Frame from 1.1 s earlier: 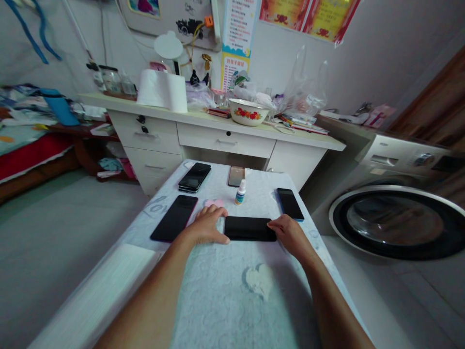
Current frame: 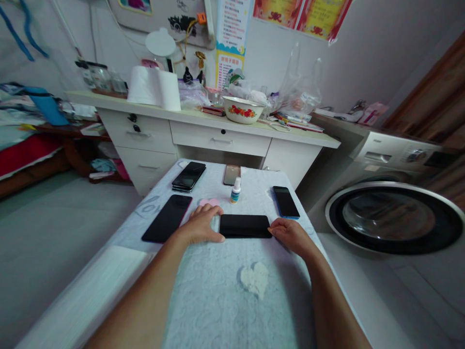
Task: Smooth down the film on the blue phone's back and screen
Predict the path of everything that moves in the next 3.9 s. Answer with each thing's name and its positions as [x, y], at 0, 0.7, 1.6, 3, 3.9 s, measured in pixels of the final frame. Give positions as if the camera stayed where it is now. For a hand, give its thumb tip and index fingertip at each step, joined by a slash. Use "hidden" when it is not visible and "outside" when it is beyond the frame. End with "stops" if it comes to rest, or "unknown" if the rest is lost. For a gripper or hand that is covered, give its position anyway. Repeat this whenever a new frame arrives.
small yellowish wipe: [270, 230] hidden hidden [227, 233] [226, 229]
left hand: [220, 240]/[222, 217] [220, 240]/[222, 217] [220, 240]/[222, 217] [212, 229]/[222, 217] [221, 214]/[222, 216]
right hand: [270, 229]/[271, 233] [270, 217]/[266, 218] [265, 234]/[262, 237] [231, 237]/[226, 241] [230, 232]/[224, 235]

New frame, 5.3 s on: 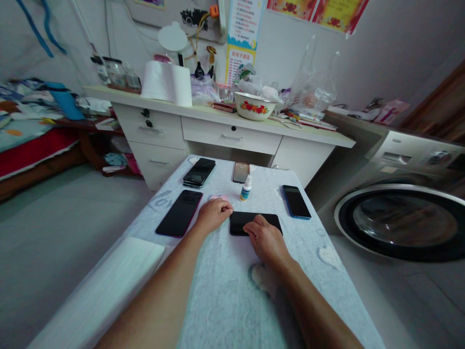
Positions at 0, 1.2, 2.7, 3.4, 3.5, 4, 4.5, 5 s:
small yellowish wipe: [246, 229] [242, 228] hidden hidden hidden [254, 231] [238, 230] [234, 227]
right hand: [250, 230]/[244, 231] [245, 234]/[241, 236] [283, 229]/[278, 231] [282, 234]/[277, 237] [278, 234]/[273, 238] [258, 235]/[252, 240] [241, 236]/[236, 240] [239, 232]/[233, 236]

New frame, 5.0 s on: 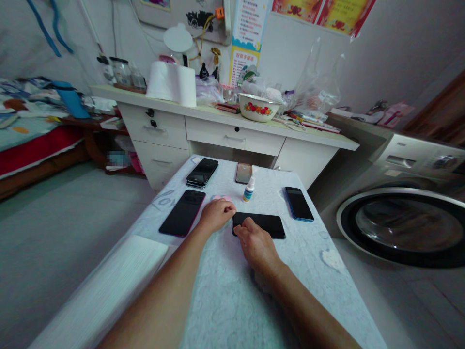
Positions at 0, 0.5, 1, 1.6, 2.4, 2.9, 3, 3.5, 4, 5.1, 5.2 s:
small yellowish wipe: [237, 228] [236, 229] [236, 224] [237, 224] [239, 224] [261, 223] [264, 222] [280, 223] [264, 225] [258, 221] [251, 223]
right hand: [242, 233]/[236, 237] [240, 233]/[234, 237] [239, 229]/[234, 233] [241, 227]/[235, 230] [243, 229]/[239, 233] [262, 225]/[258, 229] [266, 223]/[261, 226] [282, 223]/[279, 226] [268, 228]/[263, 231] [261, 223]/[257, 226] [254, 225]/[250, 229]

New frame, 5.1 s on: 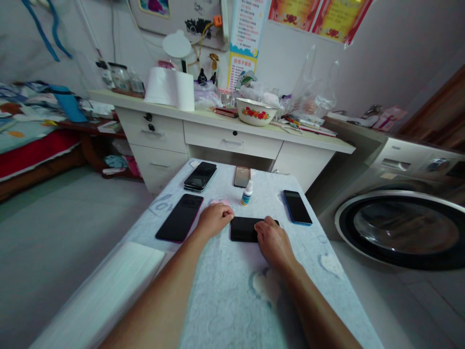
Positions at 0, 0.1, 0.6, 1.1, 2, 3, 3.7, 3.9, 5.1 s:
small yellowish wipe: [256, 226] [250, 227] [234, 226] [234, 222] [235, 217] hidden hidden hidden hidden
right hand: [259, 228]/[255, 231] [252, 230]/[248, 234] [238, 230]/[234, 234] [236, 223]/[233, 228] [237, 219]/[236, 223] [249, 221]/[248, 225] [255, 218]/[254, 224] [260, 218]/[259, 224] [263, 225]/[262, 232]

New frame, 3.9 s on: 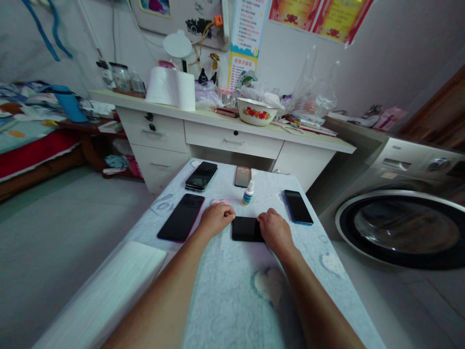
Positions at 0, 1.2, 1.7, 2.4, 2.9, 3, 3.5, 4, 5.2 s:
right hand: [262, 218]/[260, 224] [265, 225]/[263, 232] [261, 224]/[257, 230] [254, 221]/[253, 227] [262, 218]/[261, 225] [267, 218]/[265, 224] [282, 219]/[279, 223] stops

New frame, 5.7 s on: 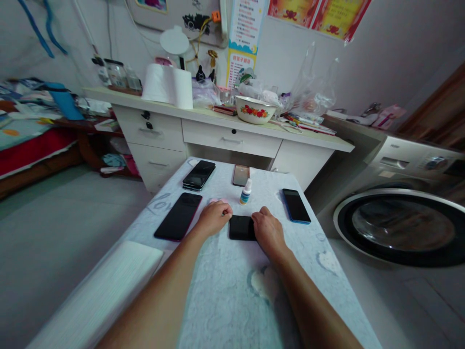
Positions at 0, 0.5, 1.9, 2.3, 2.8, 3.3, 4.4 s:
small white spray bottle with blue label: [246, 192] [246, 192] [246, 192] [246, 192] [246, 192] [246, 192] [237, 185]
small yellowish wipe: hidden hidden [242, 234] [243, 233] [271, 232] [274, 228] [273, 227]
left hand: [228, 214]/[231, 218] [225, 213]/[231, 215] [230, 243]/[233, 217] [234, 247]/[235, 221] [231, 242]/[233, 219] [242, 224]/[235, 212] [240, 194]/[235, 191]
right hand: [254, 217]/[254, 223] [237, 215]/[236, 221] [247, 237]/[239, 239] [248, 238]/[241, 241] [275, 234]/[268, 235] [276, 229]/[270, 228] [277, 229]/[270, 228]

